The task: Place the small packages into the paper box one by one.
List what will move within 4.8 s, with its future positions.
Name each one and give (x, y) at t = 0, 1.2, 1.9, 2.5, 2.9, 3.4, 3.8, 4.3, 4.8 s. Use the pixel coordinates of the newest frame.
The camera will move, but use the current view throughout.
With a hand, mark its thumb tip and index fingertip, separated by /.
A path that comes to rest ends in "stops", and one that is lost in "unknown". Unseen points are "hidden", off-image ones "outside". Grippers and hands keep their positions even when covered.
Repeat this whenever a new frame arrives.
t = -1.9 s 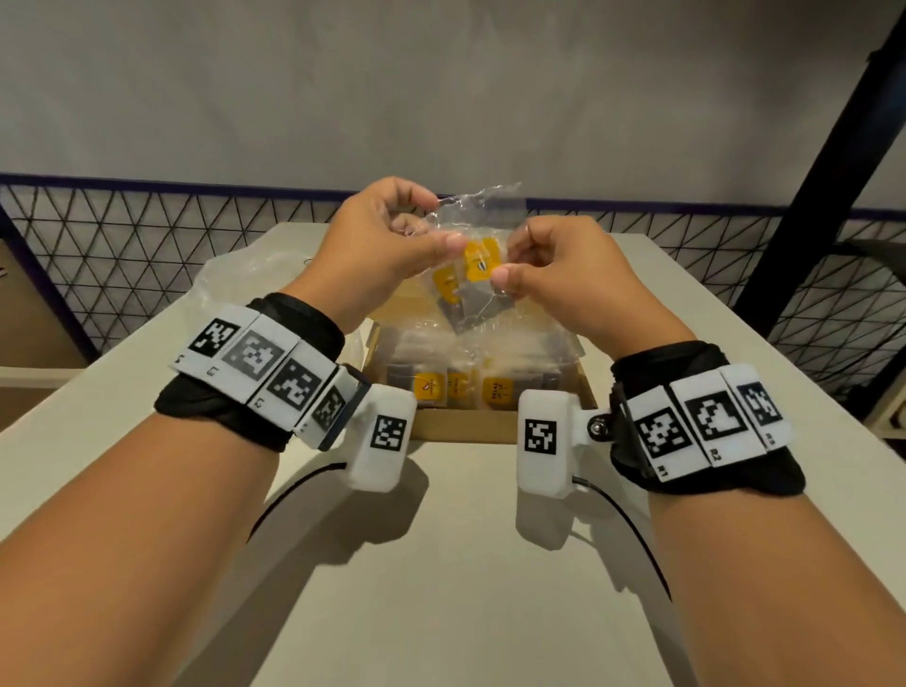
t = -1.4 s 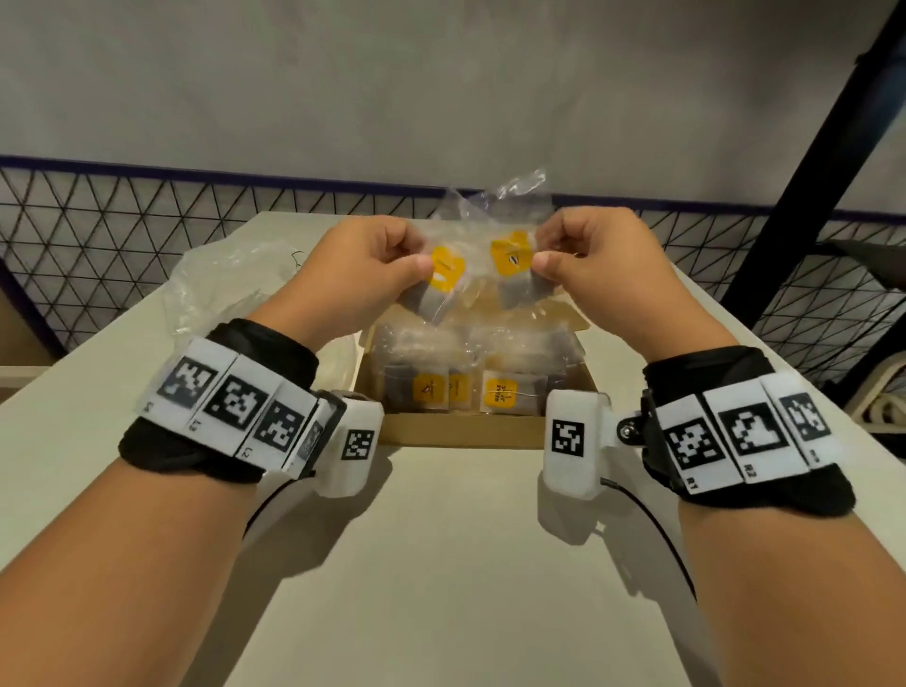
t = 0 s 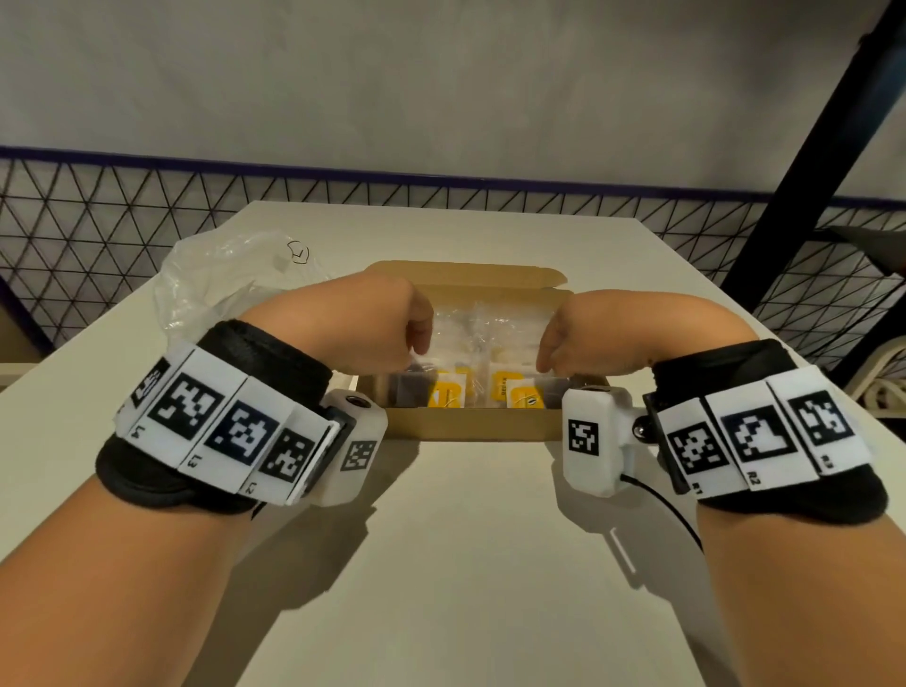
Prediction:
small clear packet with yellow tag: hidden hidden hidden hidden (279, 329) (382, 252) (479, 249) (490, 269) (487, 283)
left hand: (409, 346)/(431, 348) (412, 372)/(437, 381) (291, 346)/(302, 355) (286, 344)/(257, 348) (265, 289)/(271, 289) (343, 238)/(348, 230) (439, 281)/(429, 267) (321, 356)/(296, 363) (326, 374)/(300, 367)
right hand: (553, 361)/(548, 366) (541, 394)/(531, 403) (512, 343)/(494, 350) (516, 356)/(499, 356) (515, 344)/(496, 341) (503, 311)/(488, 306) (484, 266)/(499, 280) (507, 268)/(496, 264) (502, 280)/(490, 275)

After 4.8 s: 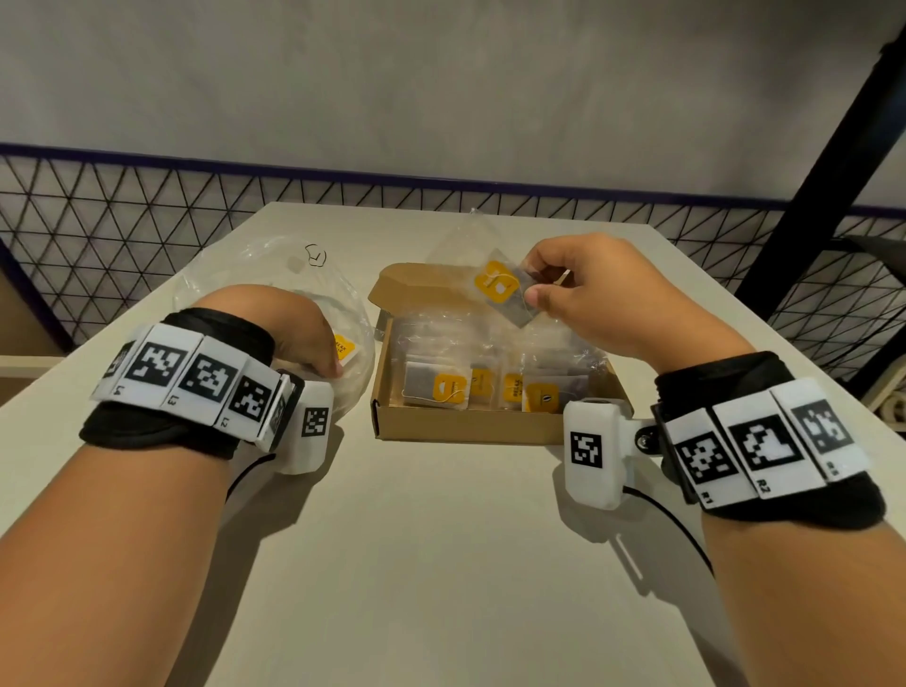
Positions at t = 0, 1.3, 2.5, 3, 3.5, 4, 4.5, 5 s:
small clear packet with yellow tag: (504, 288) (557, 399) (543, 400) (558, 396) stops
small clear packet with yellow tag: (343, 350) (446, 387) (453, 391) (440, 389) stops
small clear packet with yellow tag: hidden hidden hidden hidden hidden hidden (296, 364) (394, 299)
left hand: (342, 374)/(317, 366) (412, 357)/(447, 379) (422, 369)/(449, 387) (304, 339)/(299, 327) (304, 379)/(319, 347) (299, 387)/(316, 327) (307, 355)/(306, 348) (375, 265)/(405, 206)
right hand: (520, 285)/(507, 279) (580, 370)/(557, 389) (541, 394)/(533, 405) (535, 359)/(518, 373) (531, 363)/(508, 373) (526, 367)/(506, 377) (527, 362)/(503, 367) (490, 314)/(467, 276)

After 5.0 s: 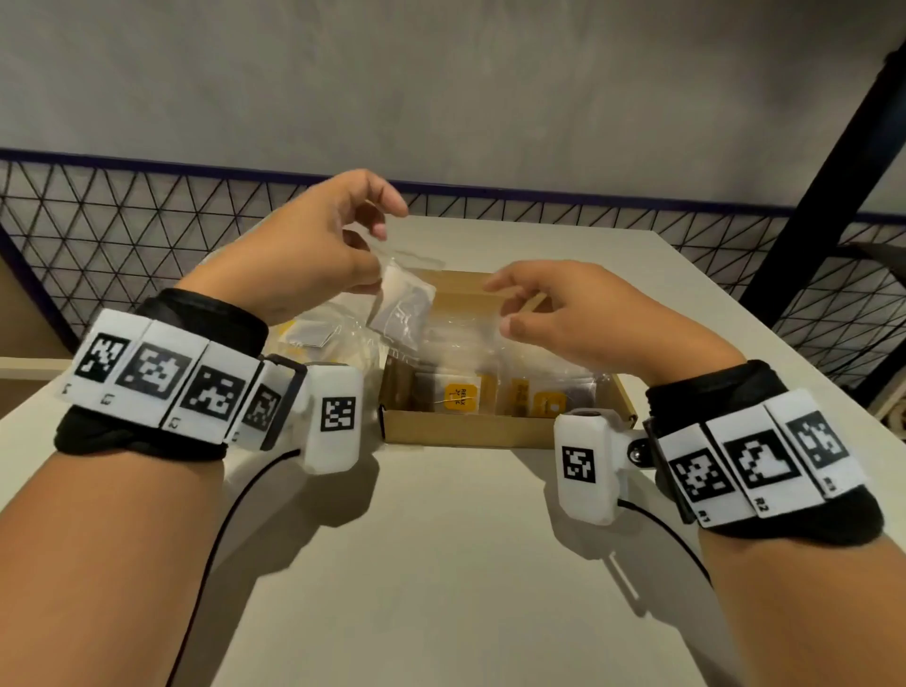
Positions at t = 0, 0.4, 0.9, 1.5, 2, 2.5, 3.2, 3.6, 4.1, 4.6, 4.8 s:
small clear packet with yellow tag: (401, 305) (473, 302) (480, 304) (488, 307) (488, 311) (528, 310) (540, 322) (552, 326) (558, 394) (554, 403) (560, 404)
small clear packet with yellow tag: hidden hidden hidden hidden (323, 360) (401, 277) (492, 333) (458, 345) (455, 386) (469, 401) (469, 401)
left hand: (382, 271)/(412, 214) (468, 284)/(493, 210) (478, 262)/(487, 220) (354, 318)/(355, 322) (337, 327)/(325, 321) (379, 242)/(371, 197) (501, 313)/(496, 314) (475, 318)/(475, 322) (472, 349)/(499, 339) (444, 364)/(461, 378) (433, 368)/(456, 380)
right hand: (495, 319)/(473, 283) (430, 319)/(461, 209) (434, 322)/(431, 301) (496, 302)/(461, 284) (496, 303)/(464, 293) (536, 289)/(498, 276) (500, 275)/(509, 292) (555, 305)/(527, 313) (573, 372)/(546, 380) (596, 358)/(565, 377) (595, 368)/(577, 381)

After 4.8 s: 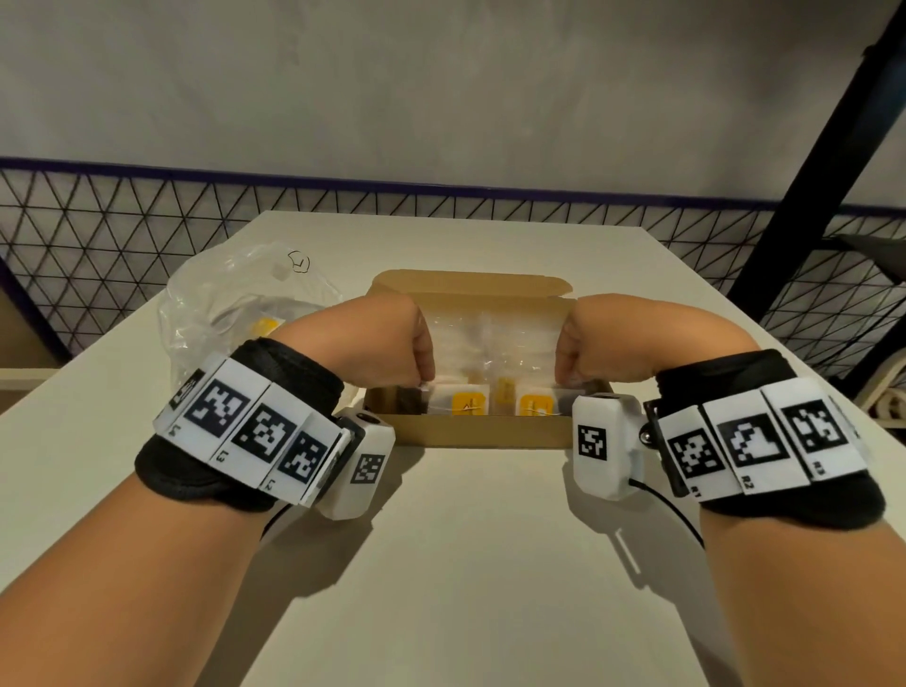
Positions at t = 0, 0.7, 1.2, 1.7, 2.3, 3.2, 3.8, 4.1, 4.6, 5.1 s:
small clear packet with yellow tag: hidden hidden hidden hidden hidden hidden (371, 285) (449, 296) (470, 301) (464, 312)
left hand: (418, 369)/(442, 380) (405, 361)/(420, 360) (306, 342)/(307, 327) (301, 387)/(310, 333) (296, 391)/(303, 385) (307, 389)/(305, 386) (361, 302)/(363, 296) (447, 297)/(456, 296) (350, 295)/(360, 290) (295, 360)/(270, 363)
right hand: (581, 365)/(564, 379) (573, 350)/(547, 368) (537, 340)/(509, 338) (522, 346)/(493, 340) (503, 359)/(480, 349) (491, 363)/(471, 355) (482, 341)/(463, 327) (419, 327)/(436, 241) (483, 302)/(455, 271) (476, 310)/(449, 290)

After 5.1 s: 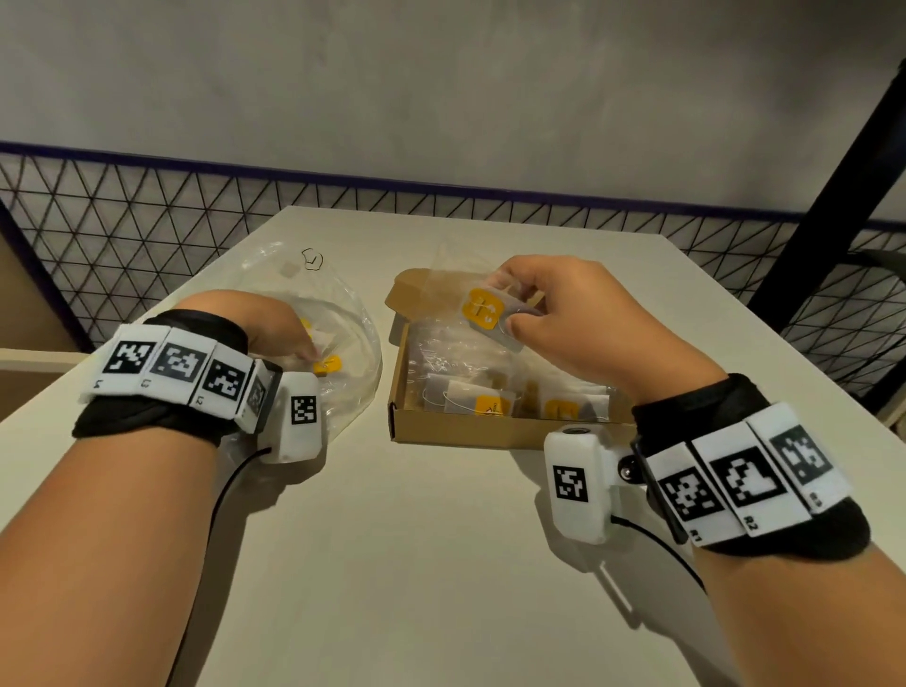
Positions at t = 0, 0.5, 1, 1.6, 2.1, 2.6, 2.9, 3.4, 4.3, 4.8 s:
small clear packet with yellow tag: (493, 313) (498, 309) (507, 302) (517, 295) (507, 303) (540, 289) (560, 313) (569, 383) (553, 410) hidden
small clear packet with yellow tag: hidden (294, 352) (350, 298) (467, 289) (462, 299) (500, 249) (493, 298) (476, 359) (474, 406) (479, 406)
left hand: (320, 354)/(294, 357) (301, 329)/(284, 329) (338, 260)/(342, 259) (445, 247)/(459, 241) (442, 262)/(465, 234) (488, 262)/(499, 249) (481, 249)/(498, 263) (472, 315)/(502, 322) (454, 391)/(476, 386) (456, 395)/(493, 413)
right hand: (505, 311)/(479, 291) (508, 308)/(485, 286) (517, 298)/(497, 205) (483, 312)/(484, 288) (485, 306)/(487, 301) (528, 258)/(529, 272) (580, 303)/(556, 307) (594, 353)/(562, 372) (590, 359)/(579, 373) (529, 405)/(506, 419)

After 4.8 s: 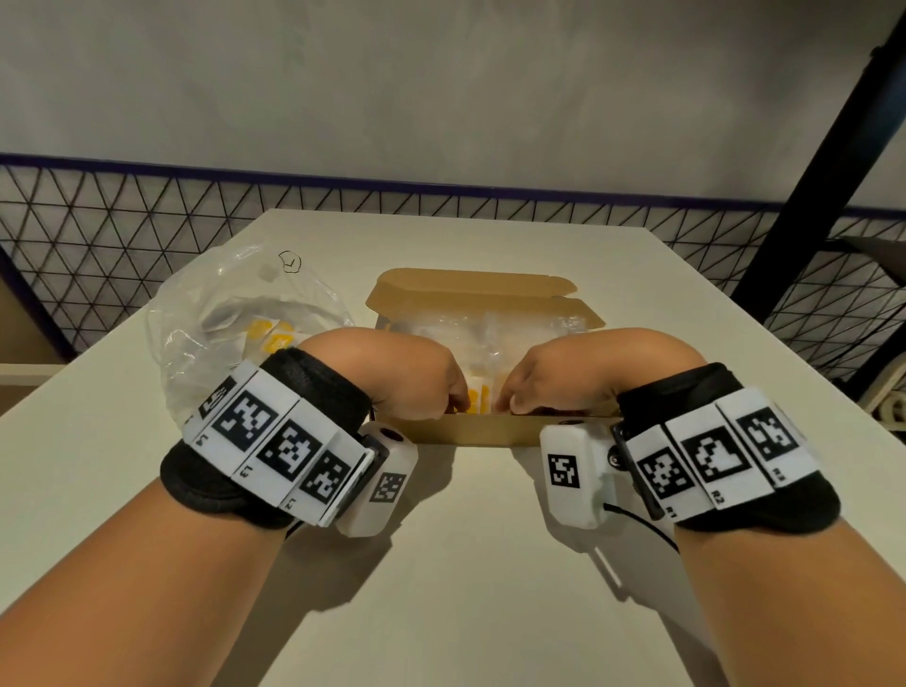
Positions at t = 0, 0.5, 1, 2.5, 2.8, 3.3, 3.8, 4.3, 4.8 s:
small clear packet with yellow tag: hidden hidden hidden hidden (305, 342) (424, 298) (470, 310) (487, 307) (481, 310)
left hand: (436, 394)/(475, 411) (427, 388)/(450, 406) (419, 396)/(472, 398) (293, 385)/(291, 378) (324, 325)/(326, 325) (404, 244)/(397, 246) (427, 254)/(420, 205) (343, 311)/(346, 307) (288, 351)/(268, 354)
right hand: (510, 402)/(489, 416) (529, 399)/(532, 410) (515, 402)/(492, 413) (496, 354)/(471, 354) (501, 343)/(474, 340) (466, 297)/(461, 261) (483, 302)/(480, 295) (501, 294)/(489, 282) (495, 296)/(483, 287)

